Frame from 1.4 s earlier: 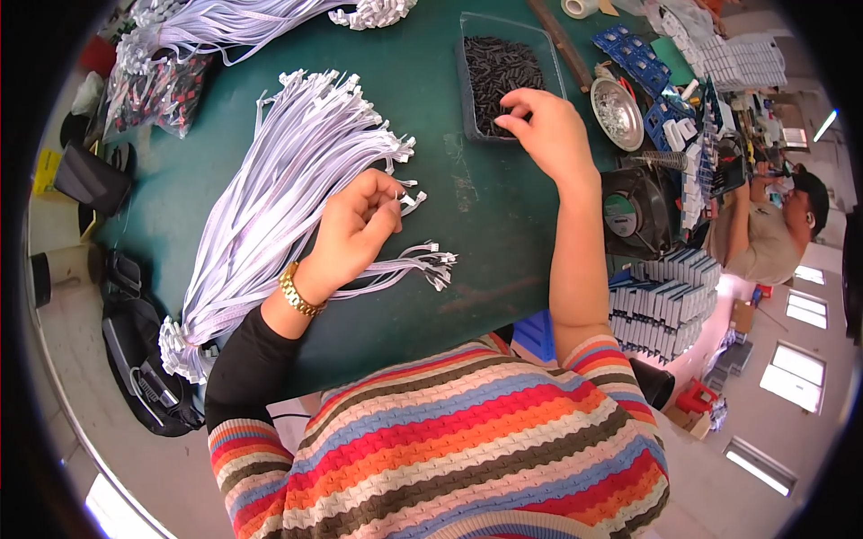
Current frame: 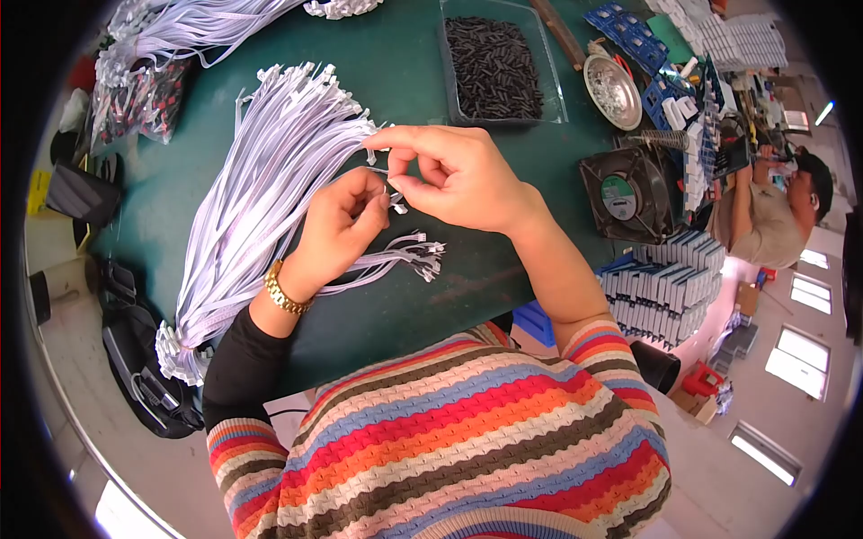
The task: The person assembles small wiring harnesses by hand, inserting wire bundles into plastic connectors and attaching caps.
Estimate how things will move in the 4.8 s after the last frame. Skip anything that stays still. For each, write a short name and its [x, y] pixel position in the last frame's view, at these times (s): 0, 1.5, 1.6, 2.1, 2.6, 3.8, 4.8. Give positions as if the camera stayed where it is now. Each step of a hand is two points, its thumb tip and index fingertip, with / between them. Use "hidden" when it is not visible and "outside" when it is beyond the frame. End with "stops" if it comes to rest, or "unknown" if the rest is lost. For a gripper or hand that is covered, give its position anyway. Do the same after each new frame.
white flat cable with connector: [392, 199] [398, 189] [400, 192] [404, 216] [401, 232] hidden hidden
left hand: [387, 200]/[384, 204] [396, 197]/[392, 186] [400, 194]/[393, 192] [392, 212]/[389, 218] [396, 204]/[399, 191] [356, 169]/[359, 180] [354, 163]/[359, 172]
right hand: [399, 180]/[365, 138] [399, 182]/[402, 179] [400, 183]/[407, 182] [401, 190]/[409, 188] [436, 237]/[449, 225] [481, 78]/[484, 67] [386, 152]/[384, 142]

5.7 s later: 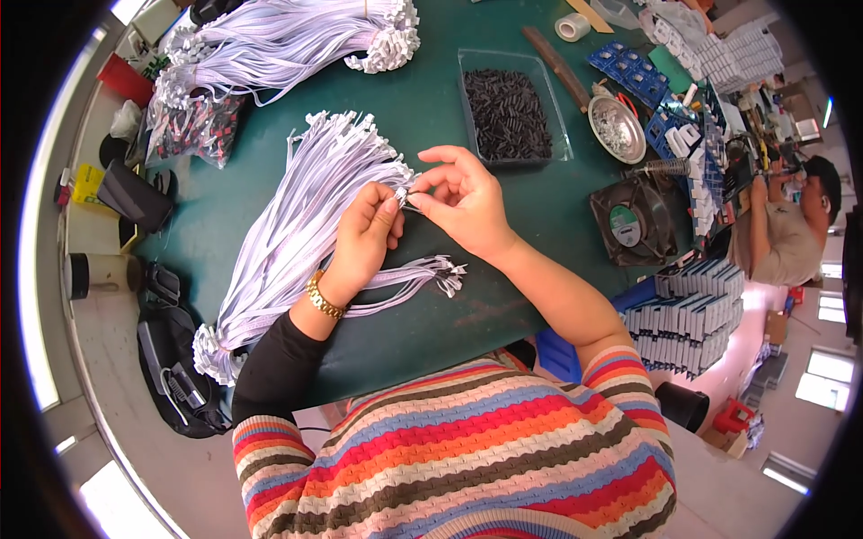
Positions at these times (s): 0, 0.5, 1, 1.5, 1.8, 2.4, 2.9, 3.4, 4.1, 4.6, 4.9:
white flat cable with connector: [403, 198] [404, 198] [407, 203] [404, 202] [409, 200] [409, 209] [436, 245] hidden hidden hidden hidden
right hand: [414, 200]/[421, 159] [415, 202]/[426, 164] [411, 209]/[412, 201] [413, 213]/[409, 206] [417, 207]/[416, 200] [428, 203]/[431, 203] [450, 229]/[450, 227] [461, 156]/[470, 152] [495, 154]/[494, 148] stops

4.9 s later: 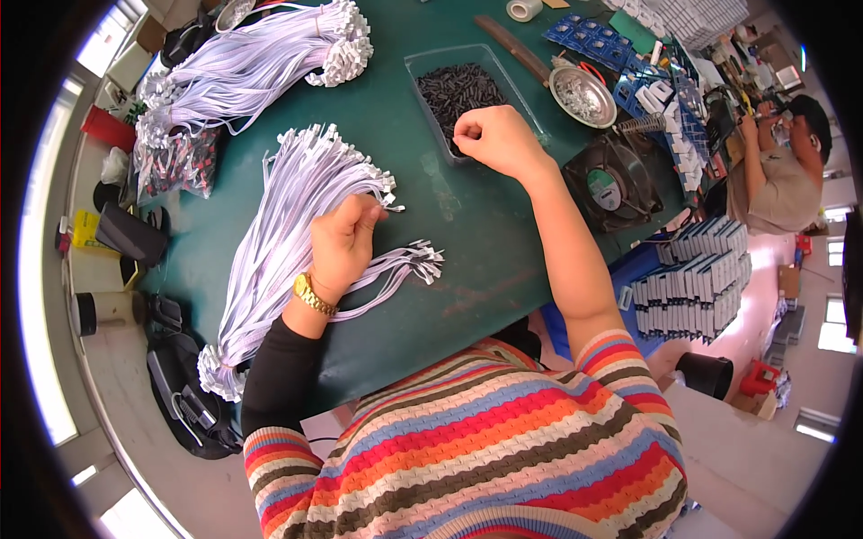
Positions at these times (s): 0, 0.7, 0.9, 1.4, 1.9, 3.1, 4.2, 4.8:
left hand: [376, 208]/[375, 213] [379, 207]/[367, 210] [381, 203]/[366, 209] [392, 208]/[388, 209] [390, 205]/[384, 209] [393, 207]/[385, 209] stops
right hand: [461, 143]/[460, 136] [467, 134]/[464, 126] [466, 133]/[461, 120] [412, 175]/[404, 173] [402, 186]/[397, 185] [463, 141]/[464, 136] [425, 187]/[408, 185] [411, 194]/[401, 191]

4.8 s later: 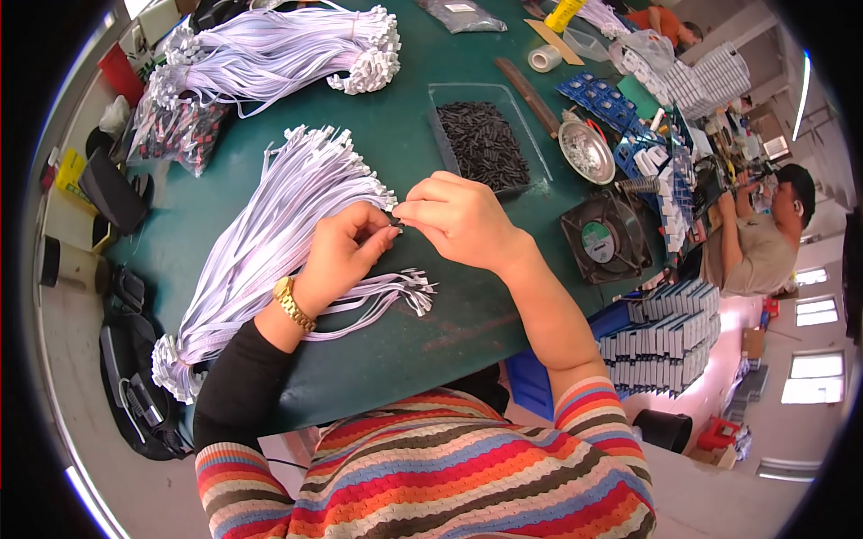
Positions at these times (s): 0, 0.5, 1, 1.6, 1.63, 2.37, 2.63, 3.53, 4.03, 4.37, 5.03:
white flat cable with connector: [395, 226] [391, 231] [396, 238] [393, 231] [393, 231] [400, 235] [398, 227] [395, 226] [367, 262] [373, 257] [373, 257]
small black tube sleeve: [396, 222] hidden hidden hidden hidden hidden [392, 221] [389, 221] [396, 263] [398, 251] [398, 251]
left hand: [392, 235]/[385, 233] [388, 238]/[373, 178] [391, 244]/[361, 162] [396, 245]/[393, 211] [396, 244]/[394, 215] [394, 235]/[386, 242] [387, 227]/[381, 230] [383, 227]/[387, 227] [357, 220]/[360, 211] [381, 236]/[382, 229] [355, 203]/[362, 199]
right hand: [413, 217]/[405, 212] [405, 227]/[402, 218] [404, 236]/[397, 228] [397, 234]/[399, 229] [398, 233]/[401, 228] [402, 228]/[408, 224] [403, 217]/[405, 216] [407, 214]/[403, 216] [418, 260]/[412, 257] [435, 186]/[440, 175] [479, 163]/[479, 155]

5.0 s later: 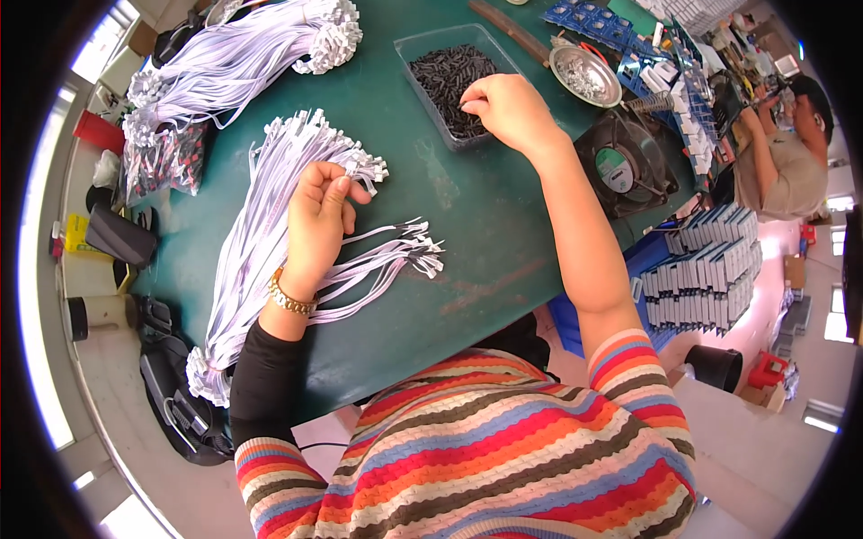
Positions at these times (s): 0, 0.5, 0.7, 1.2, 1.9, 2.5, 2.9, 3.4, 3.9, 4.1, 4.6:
left hand: [344, 178]/[351, 173] [352, 185]/[355, 183] [354, 183]/[356, 187] [358, 183]/[361, 190] [355, 181]/[361, 187] [360, 181]/[365, 186] [362, 180]/[365, 186] [364, 182]/[370, 184] [357, 182]/[365, 187] [355, 182]/[363, 187] [342, 178]/[352, 182]
right hand: [468, 109]/[467, 101] [471, 105]/[471, 96] [467, 98]/[464, 89] [395, 159]/[386, 153] [384, 169]/[378, 160] [383, 163]/[375, 159] [384, 161]/[375, 156] [381, 173]/[372, 164] [379, 173]/[370, 166] [390, 171]/[377, 164] [376, 204]/[380, 195]

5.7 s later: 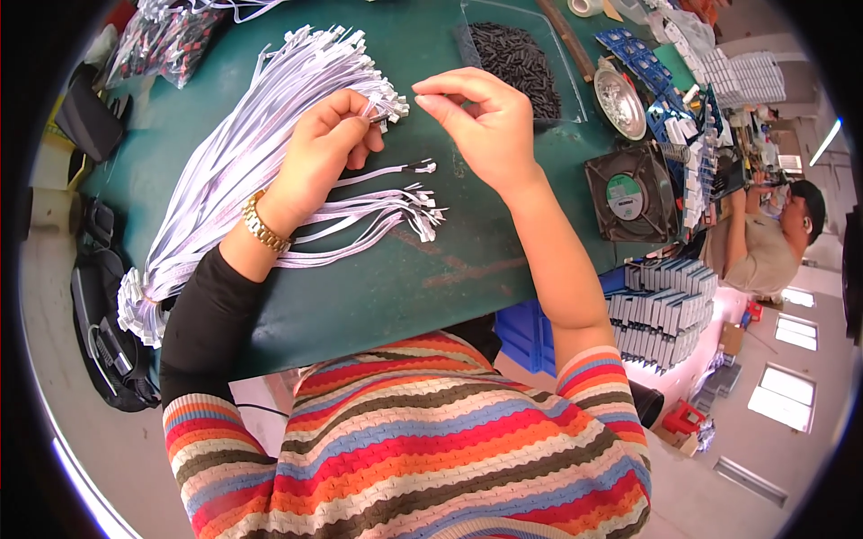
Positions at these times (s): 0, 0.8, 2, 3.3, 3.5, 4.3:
white flat cable with connector: [374, 112] [378, 118] [377, 127] [399, 133] [395, 129] [376, 128]
left hand: [366, 115]/[373, 125] [371, 123]/[380, 127] [366, 139]/[380, 94] [369, 172]/[393, 151] [362, 175]/[391, 145] [375, 177]/[388, 178]
right hand: [421, 99]/[420, 89] [400, 117]/[395, 106] [390, 129]/[389, 131] [410, 130]/[414, 130] [404, 134]/[405, 128] [384, 130]/[379, 115]

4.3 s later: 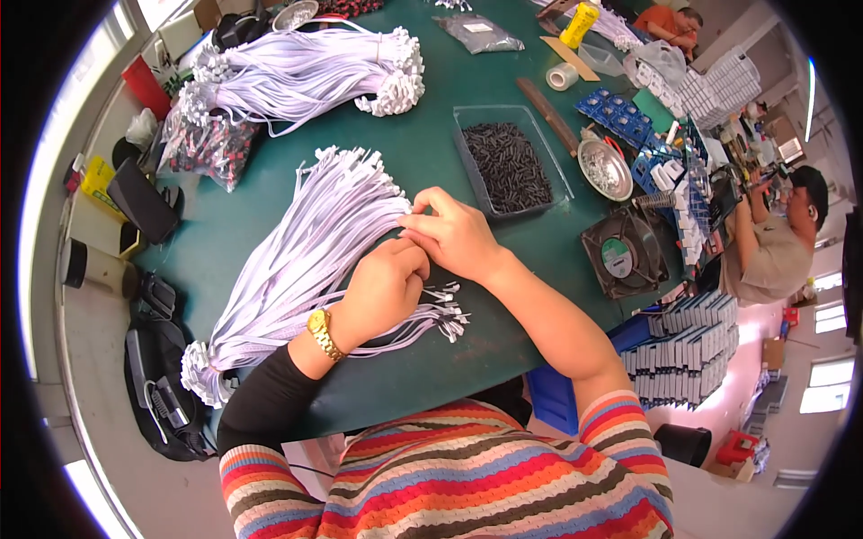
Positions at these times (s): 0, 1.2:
left hand: [405, 275]/[416, 275] [388, 218]/[393, 213]
right hand: [408, 235]/[403, 223] [424, 259]/[417, 236]

